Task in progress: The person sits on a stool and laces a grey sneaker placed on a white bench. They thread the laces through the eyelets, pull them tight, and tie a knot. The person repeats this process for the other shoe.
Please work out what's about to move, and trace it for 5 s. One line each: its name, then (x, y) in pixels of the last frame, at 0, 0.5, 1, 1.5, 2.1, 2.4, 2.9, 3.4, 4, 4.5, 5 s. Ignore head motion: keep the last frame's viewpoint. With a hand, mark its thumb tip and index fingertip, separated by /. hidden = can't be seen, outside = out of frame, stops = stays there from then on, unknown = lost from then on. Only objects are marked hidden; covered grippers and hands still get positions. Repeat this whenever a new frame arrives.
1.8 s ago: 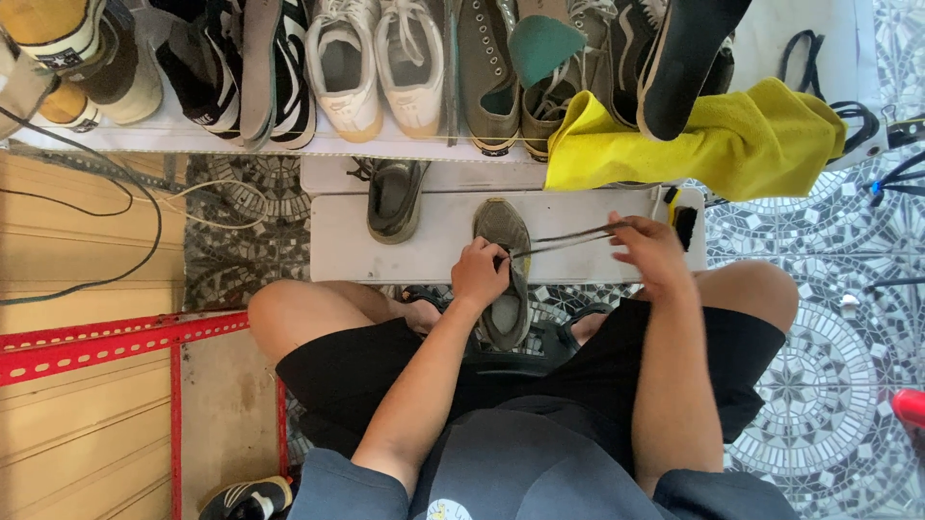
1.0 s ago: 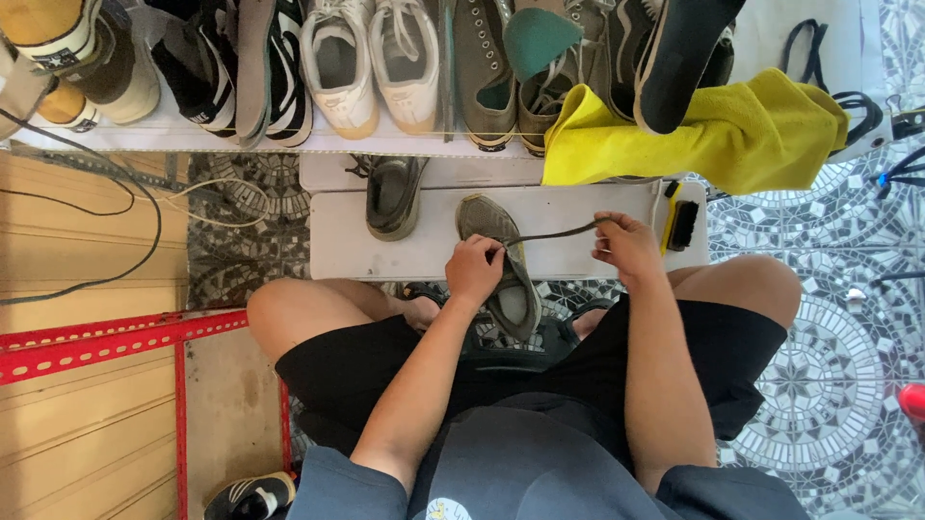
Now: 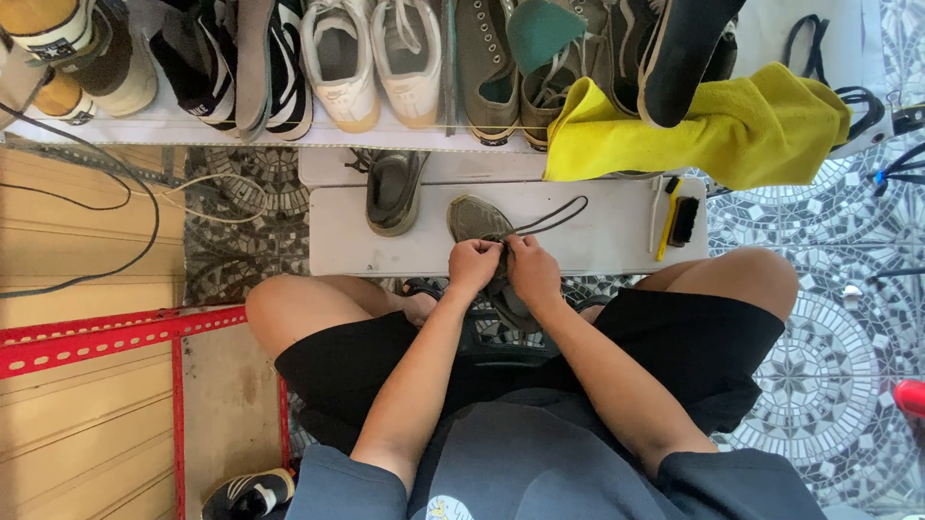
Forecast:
dark grey shoelace: (549, 220) (543, 217) (531, 216) (508, 229) (503, 230) (510, 220) (513, 216) (502, 238) (505, 252) (502, 253) (497, 257)
left hand: (496, 246)/(499, 246) (495, 247)/(497, 249) (485, 259)/(489, 264) (473, 276)/(473, 281) (464, 276)/(455, 293) (494, 245)/(483, 254) (498, 242)/(496, 258) (488, 267)/(485, 279) (492, 293)/(484, 308) (490, 298)/(485, 319) (481, 308)/(475, 322)
right hand: (512, 253)/(508, 240) (512, 253)/(508, 234) (515, 254)/(508, 226) (514, 251)/(515, 232) (513, 251)/(518, 234) (513, 253)/(517, 228) (517, 255)/(515, 230) (519, 254)/(517, 228) (519, 255)/(521, 229) (516, 247)/(526, 220) (516, 229)/(519, 219)

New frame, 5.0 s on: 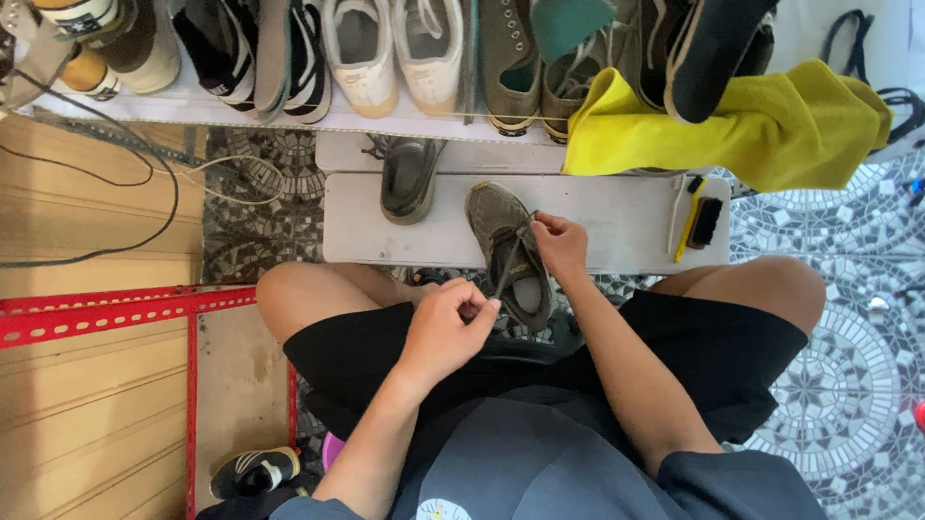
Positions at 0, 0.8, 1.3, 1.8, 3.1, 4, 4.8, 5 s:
grey sneaker: (509, 253) (520, 229) stops
dark grey shoelace: (513, 253) (521, 240) (521, 240) (516, 243) (498, 243) stops
left hand: (494, 304)/(488, 318) (489, 287)/(484, 303) (484, 285)/(479, 301) (481, 294)/(476, 306) (449, 267)/(451, 289) (453, 266)/(455, 285) (435, 249)/(438, 265) (440, 254)/(440, 272)
right hand: (533, 225)/(537, 215) (565, 214)/(569, 203) (553, 206)/(554, 220) (555, 227)/(558, 238) (535, 220)/(548, 233) (561, 213)/(556, 210) (563, 206)/(554, 209) (564, 207)/(555, 217)

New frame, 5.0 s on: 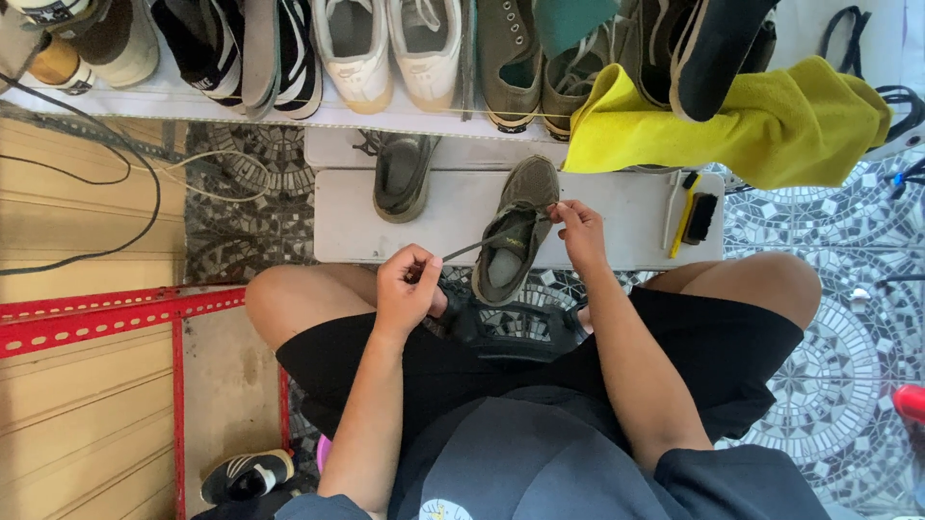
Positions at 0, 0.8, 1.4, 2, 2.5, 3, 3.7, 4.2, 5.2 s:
dark grey shoelace: (488, 241) (489, 237) (489, 239) (483, 238) (477, 233) (520, 213) (539, 212) (534, 219) (517, 231)
left hand: (436, 254)/(437, 273) (443, 260)/(444, 276) (448, 261)/(445, 278) (428, 248)/(432, 264) (410, 243)/(415, 256) (502, 239)/(500, 241) (529, 217)/(515, 225) (524, 218)/(518, 230) (515, 239)/(514, 250)
right hand: (560, 204)/(551, 214) (557, 199)/(552, 220) (554, 204)/(551, 225) (552, 209)/(559, 211) (554, 208)/(553, 207) (557, 195)/(552, 211) (543, 215)/(559, 219) (535, 229)/(551, 225) (526, 228)/(532, 240)

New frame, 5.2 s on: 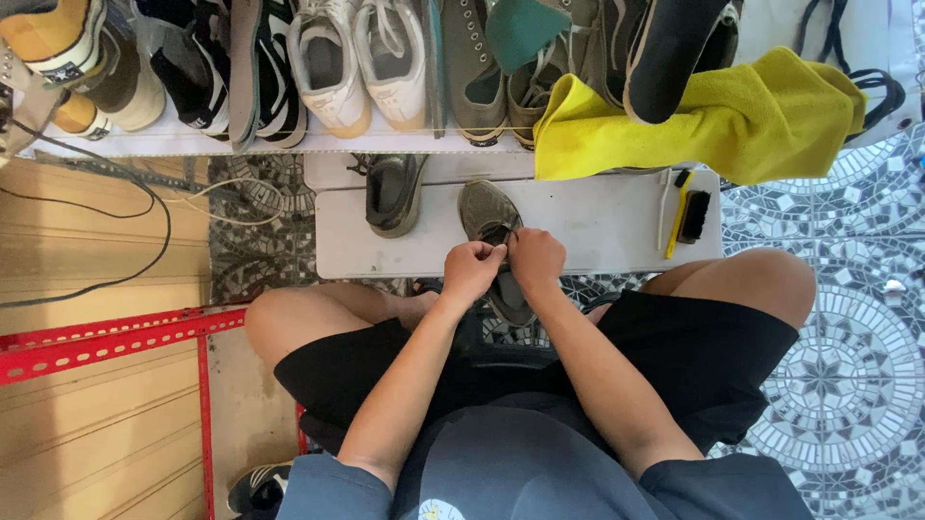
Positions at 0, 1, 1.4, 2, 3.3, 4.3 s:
grey sneaker: (497, 250) (496, 245) (509, 250) (528, 237) (519, 239) (482, 239)
dark grey shoelace: (504, 241) (507, 254) (516, 262) (536, 280) (459, 266) (435, 248)
left hand: (499, 249)/(501, 261) (496, 281)/(494, 302) (502, 296)/(498, 320) (506, 348)/(488, 373) (388, 300)/(407, 327) (356, 262)/(379, 292)
right hand: (514, 237)/(522, 249) (528, 234)/(534, 236) (535, 237)/(536, 225) (570, 224)/(563, 211) (543, 231)/(531, 245) (577, 280)/(603, 288)

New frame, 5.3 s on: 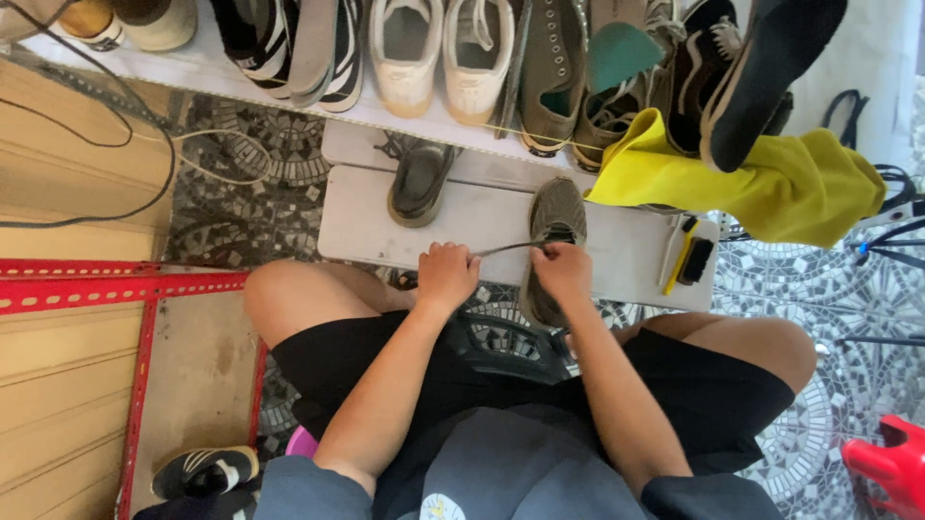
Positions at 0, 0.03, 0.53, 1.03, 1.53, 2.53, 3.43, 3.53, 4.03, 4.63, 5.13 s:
grey sneaker: (554, 251) (551, 252) (589, 262) (614, 261) (621, 256) (611, 260) (599, 264) (601, 263) (607, 259) (603, 259) (618, 260)
dark grey shoelace: (509, 247) (507, 246) (519, 261) (547, 261) (548, 264) (530, 260) (534, 272) (523, 266) (474, 256) (576, 275) (631, 301)
left hand: (475, 259)/(464, 268) (472, 259)/(462, 267) (462, 268)/(446, 267) (549, 262)/(547, 256) (548, 275)/(550, 265) (500, 282)/(498, 271) (506, 290)/(529, 274) (476, 282)/(500, 264) (341, 276)/(363, 242) (536, 335)/(575, 307) (771, 457)/(815, 444)
right hand: (532, 249)/(543, 251) (535, 251)/(545, 251) (581, 270)/(576, 261) (556, 269)/(555, 266) (550, 266)/(550, 265) (563, 256)/(556, 264) (558, 252)/(551, 263) (560, 252)/(550, 263) (574, 257)/(565, 260) stops

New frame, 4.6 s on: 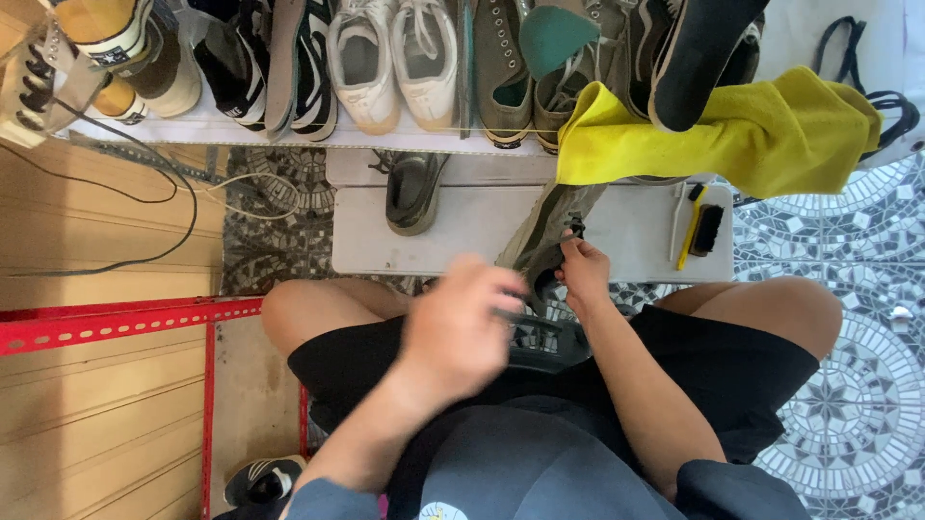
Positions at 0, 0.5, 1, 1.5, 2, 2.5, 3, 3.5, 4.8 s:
grey sneaker: (546, 238) (549, 239) (538, 238) (524, 251) (520, 252) (512, 254) stops
dark grey shoelace: (554, 260) (609, 279) (556, 280) (545, 282) (542, 270) (536, 265) (530, 274) (528, 273) (519, 271)
left hand: (490, 320)/(521, 288) (737, 420)/(781, 402) (498, 269)/(530, 238) (516, 257)/(508, 252) (511, 258)/(508, 251) (504, 261)/(503, 251) (500, 266)/(496, 262) (499, 263)/(494, 263) (492, 269)/(491, 251)
right hand: (565, 236)/(556, 247) (562, 241)/(554, 251) (550, 240)/(539, 252) (527, 254)/(524, 262) (527, 254)/(522, 260) (514, 257)/(518, 260) (508, 262)/(512, 264) stops

